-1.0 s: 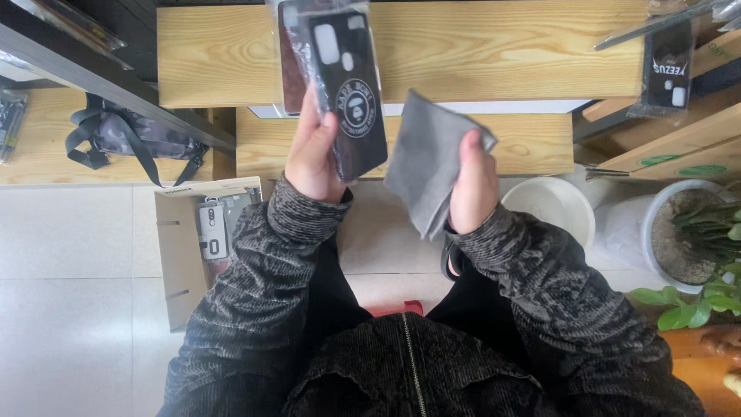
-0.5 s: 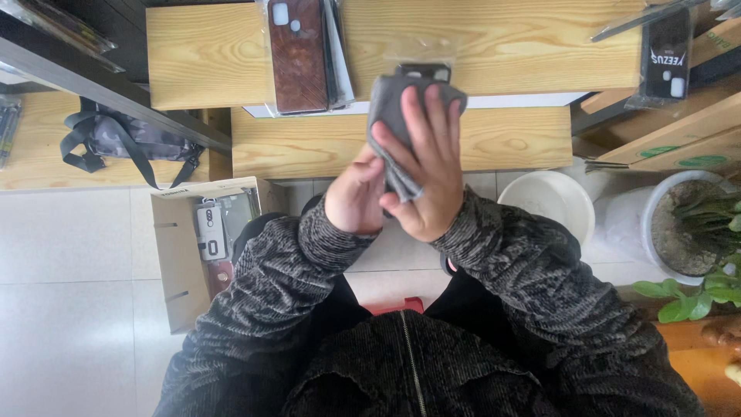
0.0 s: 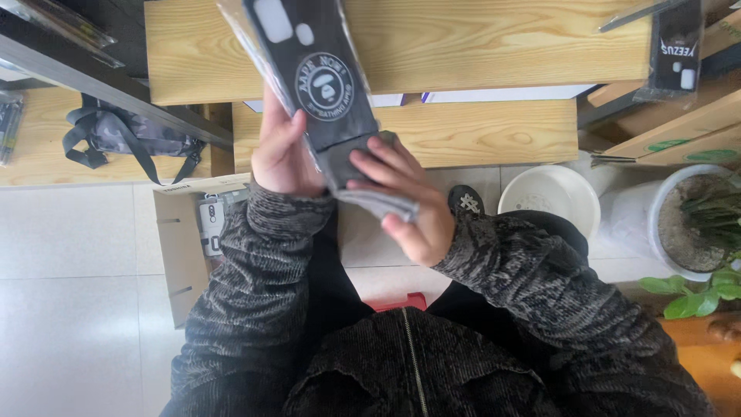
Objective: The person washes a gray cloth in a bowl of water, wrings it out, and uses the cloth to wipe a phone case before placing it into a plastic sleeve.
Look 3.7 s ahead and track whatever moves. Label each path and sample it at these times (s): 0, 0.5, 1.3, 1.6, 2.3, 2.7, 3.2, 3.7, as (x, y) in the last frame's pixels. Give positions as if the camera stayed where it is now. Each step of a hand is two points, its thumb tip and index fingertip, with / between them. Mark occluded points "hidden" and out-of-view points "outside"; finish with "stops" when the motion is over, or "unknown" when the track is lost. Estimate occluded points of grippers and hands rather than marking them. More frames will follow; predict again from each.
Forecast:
black phone case in plastic sleeve: (315, 75) (325, 77) (338, 140) (384, 198) (387, 205) (382, 200) (382, 198) (386, 181)
gray cloth: (365, 176) (415, 165) (416, 201) (452, 186) (447, 194) (444, 192) (445, 188) (442, 184)
left hand: (304, 113)/(296, 50) (333, 112)/(307, 57) (343, 172)/(334, 145) (395, 212)/(378, 202) (394, 170)/(390, 133) (381, 160)/(371, 132) (378, 156)/(363, 124) (399, 160)/(392, 131)
right hand: (390, 214)/(350, 178) (452, 143)/(433, 142) (400, 176)/(391, 163) (438, 160)/(428, 123) (429, 163)/(427, 150) (424, 160)/(425, 159) (425, 164)/(427, 159) (420, 149)/(425, 128)

